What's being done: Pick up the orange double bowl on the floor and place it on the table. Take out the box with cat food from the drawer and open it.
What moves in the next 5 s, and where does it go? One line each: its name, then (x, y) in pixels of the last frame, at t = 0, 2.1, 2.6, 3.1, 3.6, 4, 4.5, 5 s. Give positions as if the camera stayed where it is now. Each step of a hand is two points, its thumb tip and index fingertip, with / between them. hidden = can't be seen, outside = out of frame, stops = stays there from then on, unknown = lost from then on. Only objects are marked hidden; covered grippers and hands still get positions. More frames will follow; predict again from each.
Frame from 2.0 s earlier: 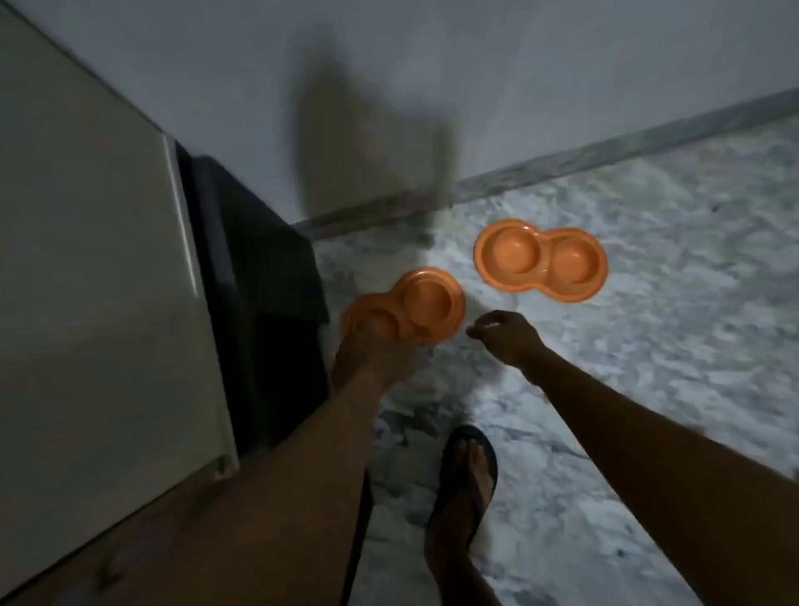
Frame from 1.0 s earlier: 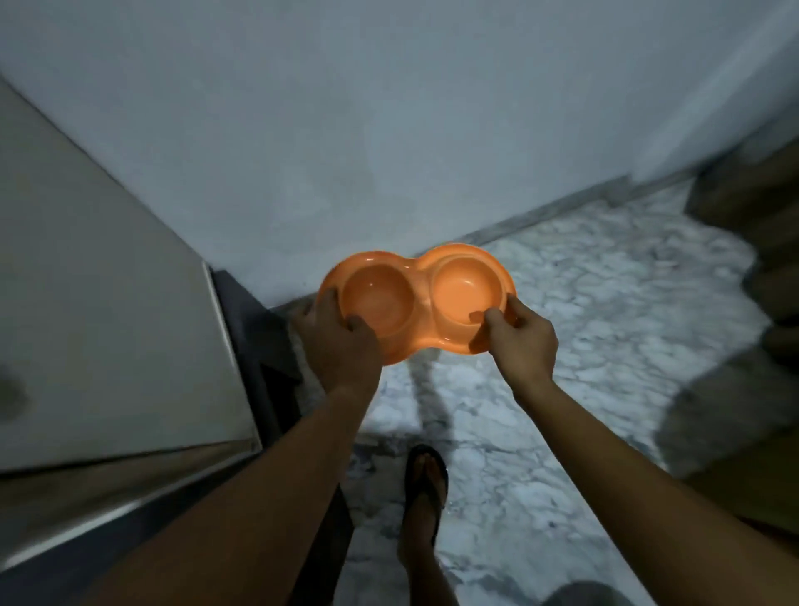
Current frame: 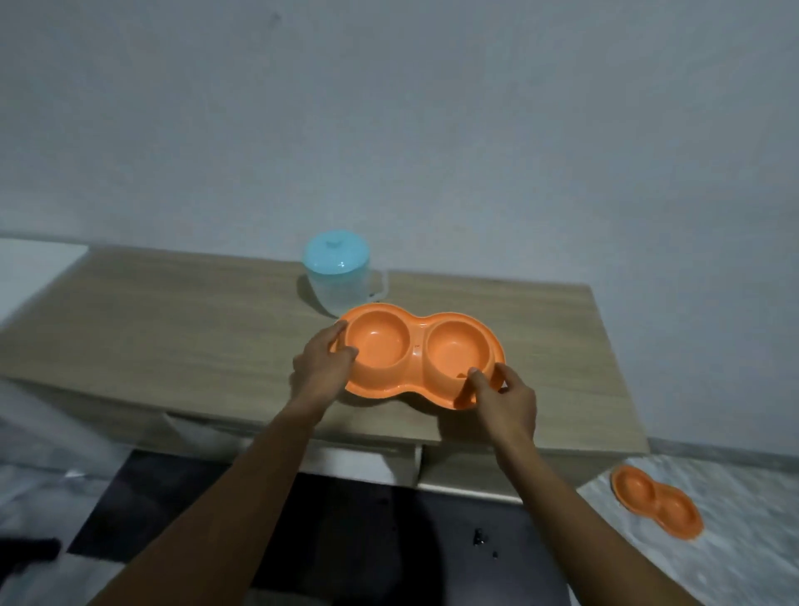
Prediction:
orange double pet bowl: (417, 356) (276, 349) stops
clear plastic cat food box: hidden (243, 419) (166, 468) (107, 333) (159, 300) (174, 301) (160, 292) (172, 292)
clear box lid with blue seal: hidden hidden (155, 458) (90, 321) (147, 285) (164, 287) (149, 279) (161, 280)
left hand: (352, 348)/(344, 319) (209, 420)/(217, 422) (126, 464)/(135, 455) (67, 318)/(64, 315) (132, 289)/(135, 294) (151, 290)/(157, 296) (150, 278)/(157, 270) (183, 271)/(190, 281)
right hand: (469, 366)/(489, 363) (265, 425)/(272, 419) (198, 491)/(209, 471) (149, 329)/(161, 339) (190, 285)/(201, 301) (199, 292)/(205, 300) (152, 294)/(159, 310) (153, 296)/(154, 307)

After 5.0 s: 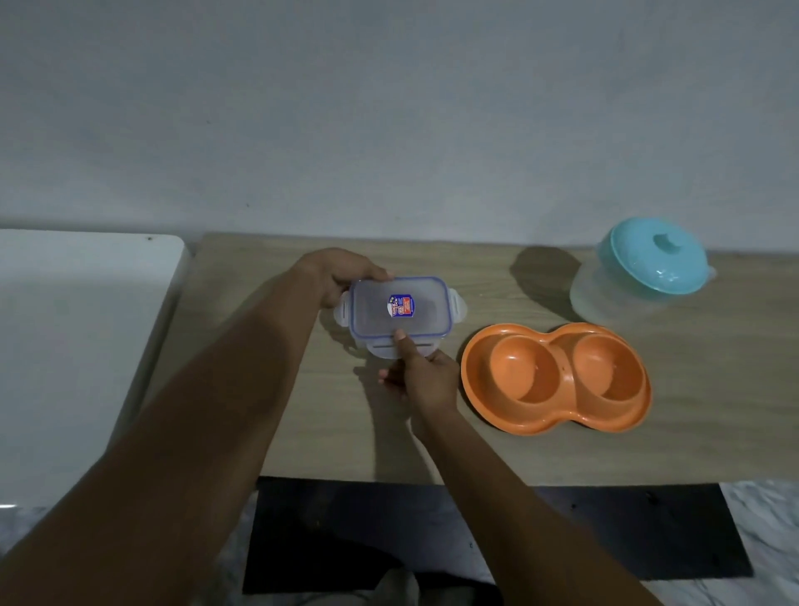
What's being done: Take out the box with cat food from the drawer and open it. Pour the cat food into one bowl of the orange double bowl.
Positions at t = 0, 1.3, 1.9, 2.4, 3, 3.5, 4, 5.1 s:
clear plastic cat food box: (401, 319) (400, 324) (447, 320) (596, 345) (622, 355) (626, 352) (622, 348) (622, 347)
clear box lid with blue seal: (401, 307) (380, 416) stops
left hand: (393, 281)/(396, 291) (373, 354)/(366, 341) (401, 327)/(410, 328) (544, 404)/(530, 365) (538, 444)/(493, 359) (535, 443)/(489, 358) stops
right hand: (397, 333)/(394, 347) (433, 384)/(436, 383) (518, 332)/(513, 337) (652, 369)/(664, 333) (647, 377)/(677, 321) (644, 383)/(676, 328) (638, 385)/(671, 329) (636, 383)/(670, 329)

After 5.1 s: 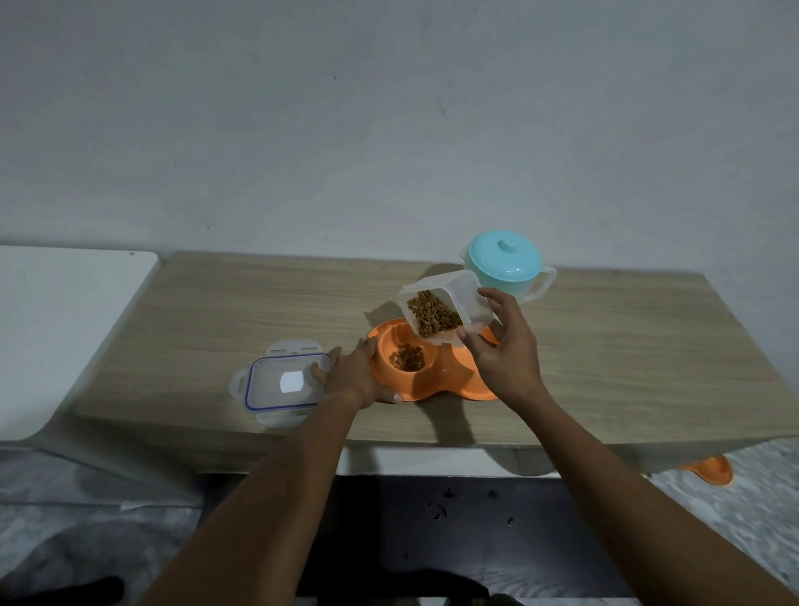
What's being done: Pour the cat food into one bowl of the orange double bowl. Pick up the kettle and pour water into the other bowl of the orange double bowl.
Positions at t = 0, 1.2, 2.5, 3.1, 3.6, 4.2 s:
clear plastic cat food box: (444, 306) (446, 307) (394, 283) stops
clear water jug with blue lid: (503, 265) (503, 265) (503, 265) (503, 265) (502, 273) (547, 300)
left hand: (405, 396)/(375, 333) (405, 396)/(375, 335) (403, 395)/(378, 335) (443, 385)/(413, 317) (445, 382)/(418, 317) (448, 384)/(421, 323)
right hand: (458, 334)/(478, 293) (463, 330)/(483, 296) (422, 280)/(425, 286) (540, 246)/(548, 251) (529, 260)/(521, 273) (568, 264)/(570, 290)

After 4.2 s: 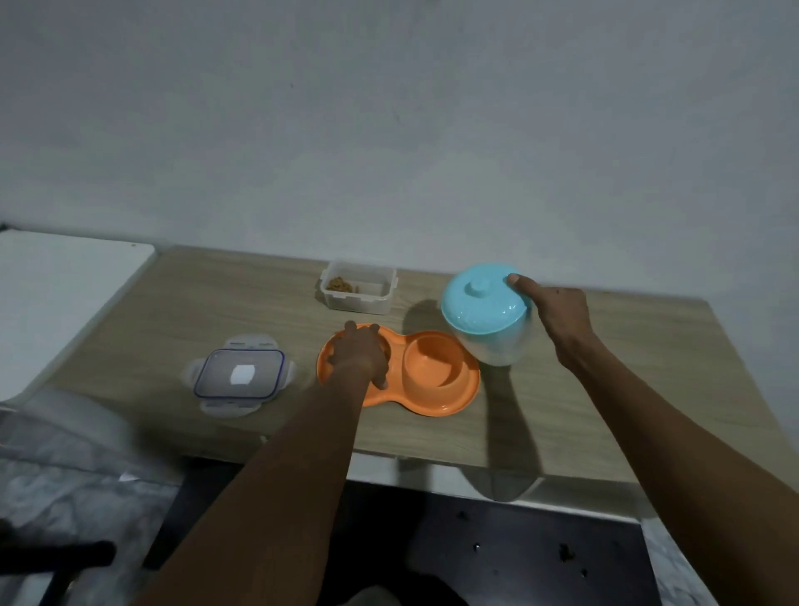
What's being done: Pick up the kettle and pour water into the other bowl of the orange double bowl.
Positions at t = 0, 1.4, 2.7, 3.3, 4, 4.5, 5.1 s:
clear water jug with blue lid: (488, 314) (503, 339) (505, 333) (507, 333) (500, 305) (453, 281) (451, 284)
left hand: (386, 392)/(372, 328) (381, 368)/(368, 336) (379, 372)/(372, 337) (388, 390)/(375, 327) (390, 391)/(376, 326) (385, 388)/(372, 324) (357, 356)/(338, 334)
right hand: (508, 278)/(521, 305) (487, 298)/(529, 324) (484, 292)/(529, 316) (489, 293)/(537, 316) (521, 272)/(543, 308) (482, 258)/(488, 282) (468, 366)/(478, 371)

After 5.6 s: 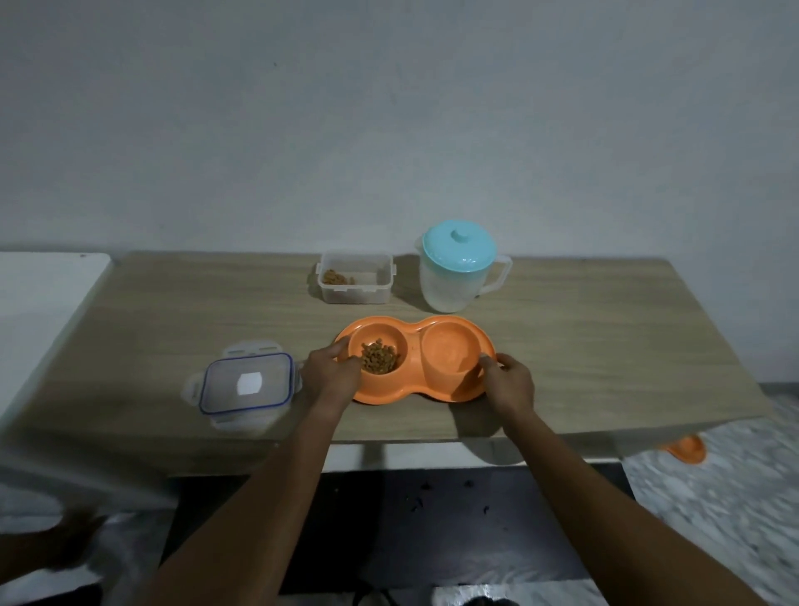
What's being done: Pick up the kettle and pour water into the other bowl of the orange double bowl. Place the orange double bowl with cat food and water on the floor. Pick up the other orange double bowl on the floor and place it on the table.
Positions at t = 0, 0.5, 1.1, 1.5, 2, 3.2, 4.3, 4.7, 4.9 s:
orange double pet bowl: (416, 359) (523, 372) outside outside (729, 414) (624, 444) stops
orange double pet bowl: (685, 449) (685, 449) (685, 449) (685, 449) hidden (679, 435) outside outside (739, 402)
left hand: (357, 357)/(348, 335) (472, 365)/(457, 341) outside outside (703, 410)/(696, 400) (651, 431)/(635, 417) (798, 400)/(769, 381) outside/(785, 349) (698, 404)/(654, 367)
right hand: (486, 353)/(486, 359) (612, 371)/(605, 372) outside outside (778, 420)/(772, 422) (683, 444)/(689, 452) outside outside outside

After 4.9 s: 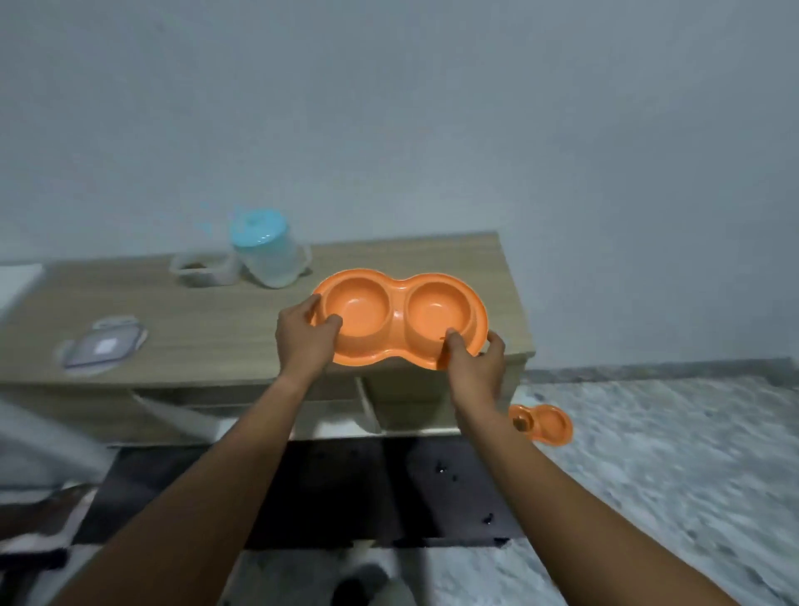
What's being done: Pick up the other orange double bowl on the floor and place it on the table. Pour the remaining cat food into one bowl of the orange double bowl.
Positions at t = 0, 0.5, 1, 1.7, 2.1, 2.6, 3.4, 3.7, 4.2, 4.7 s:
orange double pet bowl: (398, 319) (201, 322) (200, 326) (218, 333) stops
clear plastic cat food box: (206, 269) (206, 269) (206, 269) (198, 267) (184, 272) (169, 280) (160, 288) (162, 284) (161, 278) (168, 280)
left hand: (336, 316)/(320, 293) (139, 327)/(129, 316) (139, 325)/(145, 323) (145, 326)/(135, 339) (137, 335)/(148, 331) (141, 360)/(142, 336) (143, 359)/(143, 335) (143, 358)/(138, 336) stops
right hand: (450, 326)/(483, 326) (226, 320)/(268, 323) (206, 294)/(234, 287) (203, 270)/(211, 267) (189, 285)/(194, 275) (168, 297)/(182, 265) (160, 305)/(170, 266) (160, 302)/(175, 263) (162, 298)/(174, 258) (168, 297)/(185, 263)

